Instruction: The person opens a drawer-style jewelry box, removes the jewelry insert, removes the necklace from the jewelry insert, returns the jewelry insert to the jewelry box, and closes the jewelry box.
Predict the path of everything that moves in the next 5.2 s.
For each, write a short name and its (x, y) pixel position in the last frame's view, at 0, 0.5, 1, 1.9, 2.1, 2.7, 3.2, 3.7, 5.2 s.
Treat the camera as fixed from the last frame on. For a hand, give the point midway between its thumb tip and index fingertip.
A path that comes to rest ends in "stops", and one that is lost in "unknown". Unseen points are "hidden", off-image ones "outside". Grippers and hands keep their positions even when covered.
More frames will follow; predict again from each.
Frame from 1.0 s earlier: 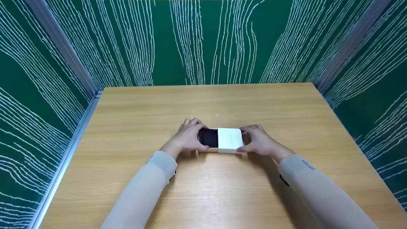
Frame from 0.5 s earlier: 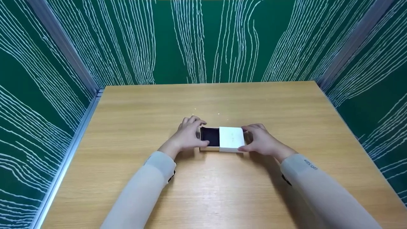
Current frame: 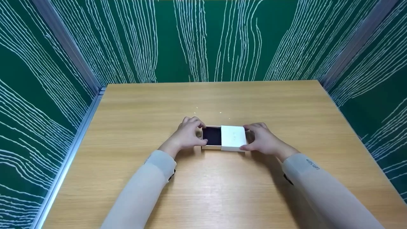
left hand: (215, 134) (215, 136) (211, 135) (213, 135) (215, 135) (221, 135) (224, 135) (228, 135) (230, 135)

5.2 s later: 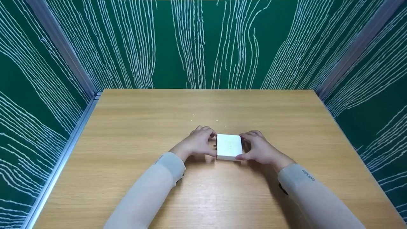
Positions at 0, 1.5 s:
white jewelry box sleeve: (229, 146) (199, 152)
left hand: (226, 144) (199, 151)
right hand: (245, 145) (216, 149)

